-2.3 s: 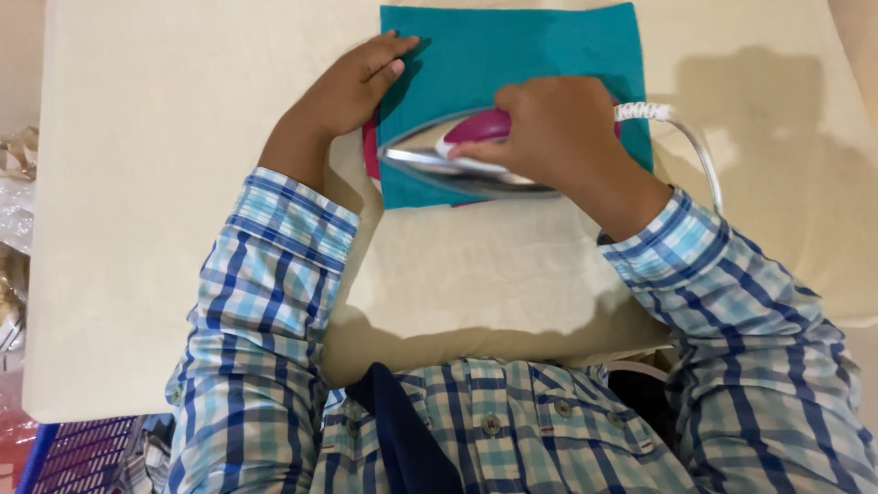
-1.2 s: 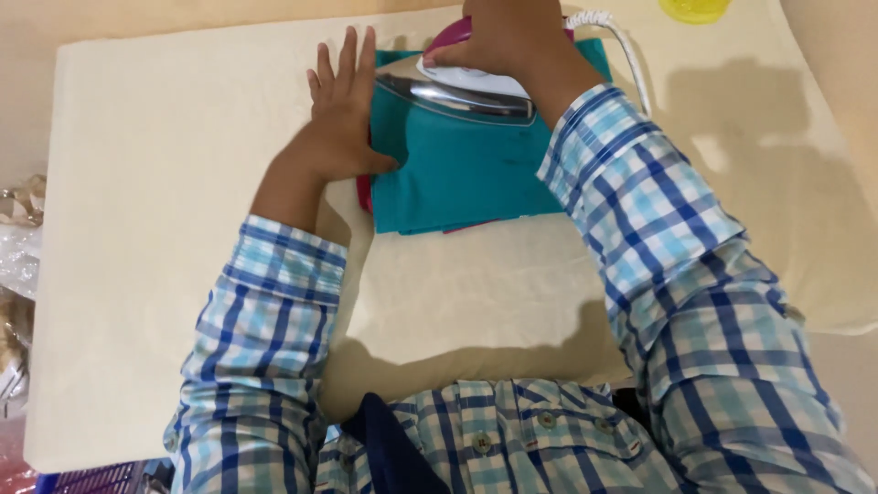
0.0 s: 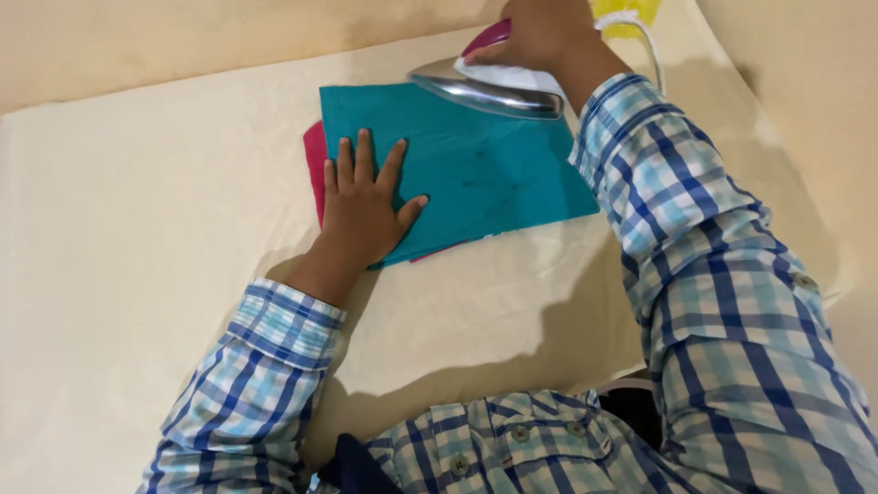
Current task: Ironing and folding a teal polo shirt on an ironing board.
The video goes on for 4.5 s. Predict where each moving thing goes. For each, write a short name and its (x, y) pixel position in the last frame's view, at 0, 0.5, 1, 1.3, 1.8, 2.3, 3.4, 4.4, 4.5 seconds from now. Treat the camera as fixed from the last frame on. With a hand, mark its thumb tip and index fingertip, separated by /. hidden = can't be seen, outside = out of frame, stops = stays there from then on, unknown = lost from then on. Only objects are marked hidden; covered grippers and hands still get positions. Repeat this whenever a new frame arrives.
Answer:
white and magenta electric iron: (502, 75) (554, 76) (576, 71) (551, 127) (580, 108) (596, 103) (598, 184) (491, 142) (481, 133)
left hand: (426, 198)/(400, 140) (430, 202)/(408, 145) (428, 196)/(404, 137) (428, 199)/(396, 134) (431, 197)/(397, 133) (429, 196)/(395, 132) (411, 187)/(396, 135) (384, 216)/(334, 119) (380, 220)/(334, 121)
right hand: (475, 62)/(506, 18) (534, 63)/(573, 17) (557, 40)/(623, 4) (524, 96)/(581, 88) (557, 73)/(619, 54) (580, 67)/(636, 43) (582, 187)/(613, 160) (466, 134)/(495, 87) (446, 123)/(488, 79)

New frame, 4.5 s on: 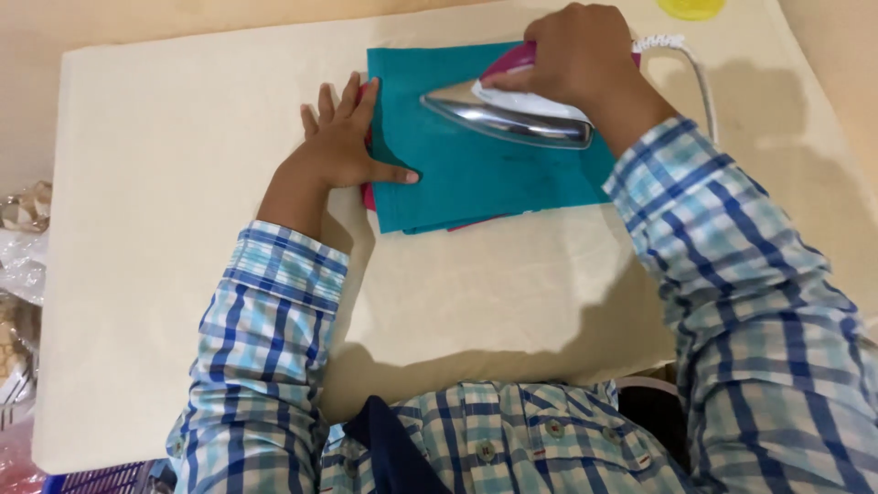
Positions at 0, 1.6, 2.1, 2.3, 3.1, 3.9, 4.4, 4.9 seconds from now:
white and magenta electric iron: (521, 102) hidden (596, 46) (623, 63) (599, 91) (649, 89) (608, 94) (578, 163)
left hand: (412, 182)/(373, 78) (390, 157)/(399, 88) (392, 153)/(404, 93) (392, 154)/(404, 93) (390, 160)/(391, 88) (394, 169)/(390, 95) (396, 186)/(398, 115) (390, 194)/(393, 117)

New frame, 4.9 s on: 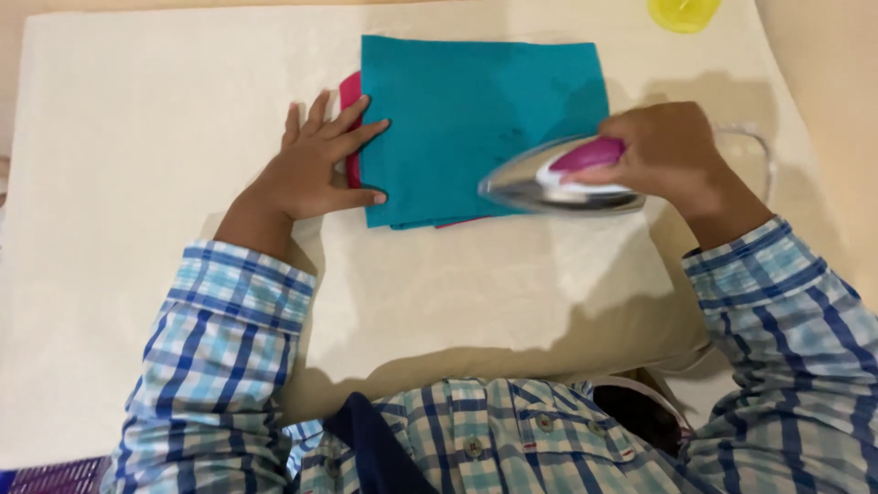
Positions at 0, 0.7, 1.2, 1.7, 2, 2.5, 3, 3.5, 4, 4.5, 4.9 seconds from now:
white and magenta electric iron: (573, 176) (491, 143) (463, 137) (480, 172) (522, 195) (620, 165) (664, 159) (775, 8) (776, 15) (770, 34) (770, 34)
teal polo shirt with red collar: (483, 129) (483, 129) (483, 129) (483, 129) (483, 129) (483, 129) (483, 129) (483, 129) (483, 129) (483, 129) (453, 127)
left hand: (379, 200)/(386, 119) (378, 205)/(376, 111) (368, 181)/(365, 103) (357, 143)/(369, 112) (386, 171)/(364, 107) (371, 174)/(388, 124) (368, 171)/(387, 125) (373, 168)/(388, 123) (370, 168)/(385, 121) (360, 158)/(362, 106) (351, 122)/(315, 105)
right hand: (570, 177)/(601, 136) (472, 144)/(514, 97) (436, 139)/(488, 101) (459, 189)/(501, 148) (509, 207)/(547, 176) (605, 173)/(646, 147) (647, 159)/(683, 136) outside/(824, 5) outside/(804, 35) (616, 49)/(639, 71) (548, 87)/(565, 77)

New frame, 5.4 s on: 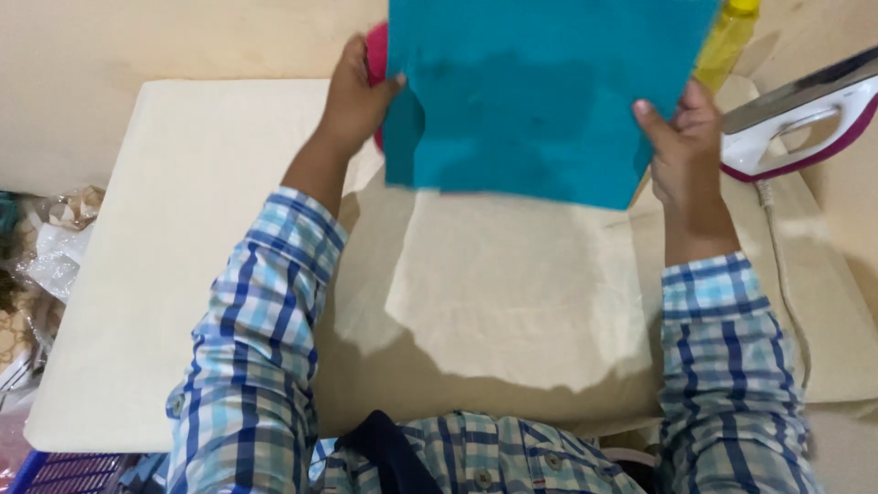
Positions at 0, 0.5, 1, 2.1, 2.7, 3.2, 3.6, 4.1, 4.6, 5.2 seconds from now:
white and magenta electric iron: (804, 121) (804, 121) (804, 121) (804, 121) (804, 121) (804, 121) (804, 121) (804, 121) (782, 124) (653, 134)
teal polo shirt with red collar: (528, 91) (456, 213) (457, 209) (461, 200) (457, 201) (458, 198) (451, 206) stops
left hand: (404, 81)/(391, 52) (362, 104)/(373, 106) (369, 159)/(343, 158) (352, 116)/(343, 121) (356, 122)/(336, 107) (369, 152)/(345, 114) (353, 147)/(365, 129) (378, 130)/(363, 84) (490, 236)/(490, 188) (422, 184)/(420, 143)
right hand: (638, 105)/(655, 66) (509, 303)/(479, 297) (485, 318)/(486, 305) (497, 92)/(498, 83) (496, 91)/(496, 82) (483, 114)/(488, 101) (389, 349)/(365, 258) (584, 149)/(605, 118) (851, 123)/(840, 134) (669, 108)/(685, 138)

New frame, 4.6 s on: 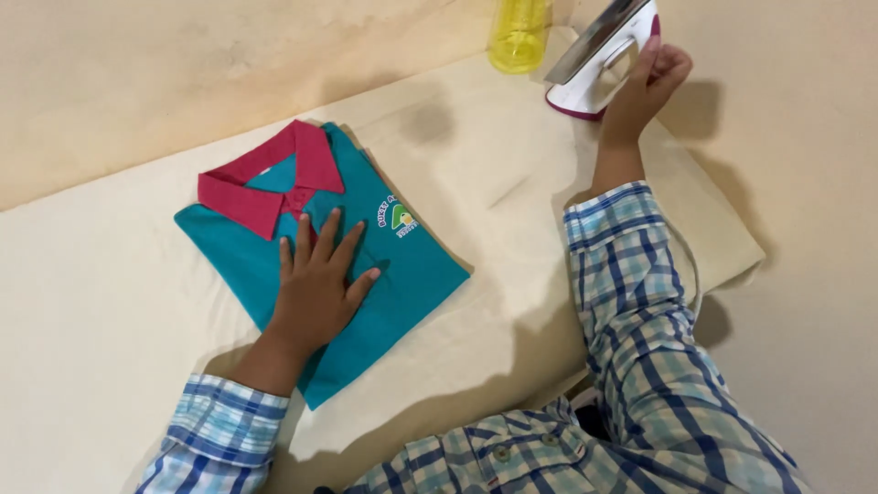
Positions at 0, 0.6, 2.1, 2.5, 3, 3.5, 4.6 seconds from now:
white and magenta electric iron: (606, 60) (488, 117) (401, 278) (404, 264) (434, 203) (343, 183) (368, 162)
left hand: (377, 272)/(361, 222) (287, 245)/(270, 203) (308, 261)/(288, 215) (308, 261)/(287, 213) (327, 261)/(303, 206) (358, 267)/(308, 217) (360, 270)/(319, 217)
right hand: (660, 42)/(656, 54) (496, 85)/(521, 109) (400, 303)/(423, 263) (393, 276)/(416, 237) (414, 188)/(452, 170) (310, 164)/(359, 141) (341, 140)/(386, 128)

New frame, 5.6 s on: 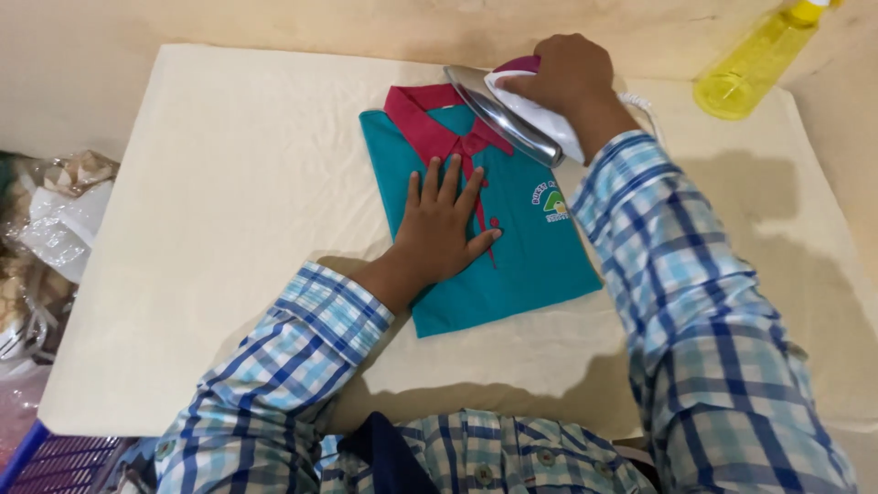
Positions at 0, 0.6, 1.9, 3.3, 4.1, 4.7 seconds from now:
white and magenta electric iron: (516, 110) (471, 119) (530, 117) (451, 150) (464, 181) (465, 219)
left hand: (500, 230)/(481, 168) (516, 283)/(536, 244) (519, 283)/(541, 245) (314, 109)/(324, 101) (327, 118)/(339, 110) (353, 119)/(376, 113)
right hand: (493, 84)/(538, 74) (440, 109)/(476, 76) (509, 104)/(546, 73) (415, 123)/(465, 117) (423, 162)/(475, 142) (437, 220)/(477, 186)

